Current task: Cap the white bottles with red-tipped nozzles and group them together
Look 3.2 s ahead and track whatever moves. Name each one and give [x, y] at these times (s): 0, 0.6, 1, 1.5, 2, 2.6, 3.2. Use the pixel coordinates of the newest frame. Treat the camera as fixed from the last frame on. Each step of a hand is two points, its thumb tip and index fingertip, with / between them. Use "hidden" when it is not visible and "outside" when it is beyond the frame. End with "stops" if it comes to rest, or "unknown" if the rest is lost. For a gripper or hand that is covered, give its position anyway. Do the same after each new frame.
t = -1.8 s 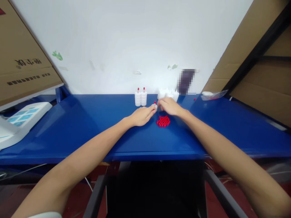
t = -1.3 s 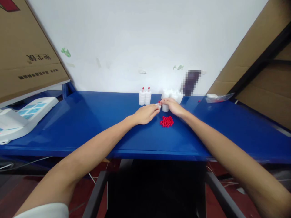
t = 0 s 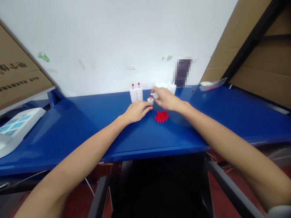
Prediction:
white nozzle cap: [156, 96] [153, 100] [153, 101] [153, 102] [153, 102] [153, 103] [158, 95]
left hand: [152, 108]/[153, 109] [148, 96]/[148, 105] [150, 96]/[144, 108] [150, 98]/[144, 108] [149, 98]/[147, 108] [153, 100]/[143, 109] [152, 106]/[146, 114]
right hand: [156, 100]/[150, 95] [149, 103]/[149, 102] [149, 103]/[149, 105] [149, 104]/[152, 106] [149, 105]/[150, 105] [148, 105]/[153, 107] [153, 96]/[153, 97]

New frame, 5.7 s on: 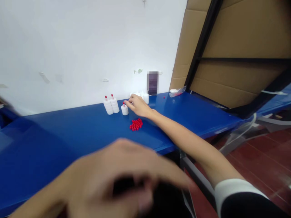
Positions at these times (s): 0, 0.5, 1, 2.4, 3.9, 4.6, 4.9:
left hand: [132, 156]/[140, 148] [128, 128]/[127, 125] [131, 130]/[131, 125] [133, 127]/[133, 125] [131, 125]/[125, 127] [119, 107]/[119, 111] [122, 109]/[122, 111]

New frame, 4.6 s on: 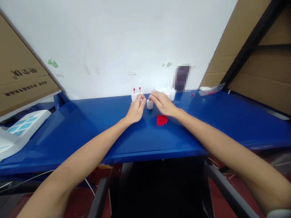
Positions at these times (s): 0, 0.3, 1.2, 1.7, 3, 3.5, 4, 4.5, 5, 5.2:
white nozzle cap: hidden hidden [152, 102] [157, 96] [150, 99] stops
white nozzle cap: hidden hidden hidden hidden hidden [156, 97] [150, 103] hidden hidden hidden
small red tip: hidden [146, 99] [149, 100] [155, 93] [151, 94] stops
left hand: [146, 99]/[145, 103] [149, 101]/[148, 103] [151, 106]/[149, 108] [153, 111]/[149, 114] [153, 113]/[148, 116] [153, 109]/[150, 111] [151, 104]/[151, 104] [148, 107]/[152, 105] stops
right hand: [149, 96]/[151, 102] [149, 97]/[153, 105] [150, 100]/[151, 103] [156, 99]/[154, 93] [147, 100]/[148, 94] [153, 94]/[156, 100] [148, 97]/[152, 106] unknown

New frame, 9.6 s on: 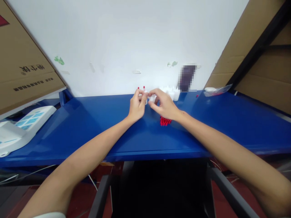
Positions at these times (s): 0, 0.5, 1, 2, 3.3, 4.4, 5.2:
white nozzle cap: [152, 99] [158, 92] [154, 92] [150, 92] stops
white nozzle cap: hidden hidden hidden hidden [168, 98] [160, 102] [158, 102]
left hand: [147, 93]/[144, 98] [151, 98]/[153, 96] [154, 108]/[153, 113] [153, 110]/[159, 106] [153, 110]/[158, 104] [158, 116]/[166, 118] [156, 116]/[165, 118]
right hand: [150, 102]/[148, 97] [155, 94]/[154, 93] [156, 96]/[149, 92] [160, 95]/[156, 85] [169, 92]/[168, 91] [157, 98]/[156, 95] [154, 103]/[153, 103]

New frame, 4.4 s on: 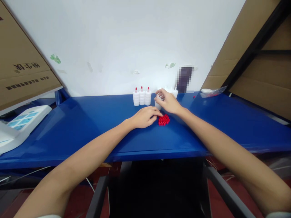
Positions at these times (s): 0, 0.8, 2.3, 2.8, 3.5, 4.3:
left hand: [156, 116]/[164, 118] [155, 116]/[163, 118] [156, 119]/[161, 119] [157, 119]/[161, 120] [158, 119]/[161, 119] [154, 114]/[154, 114]
right hand: [155, 99]/[154, 96] [153, 104]/[151, 104] stops

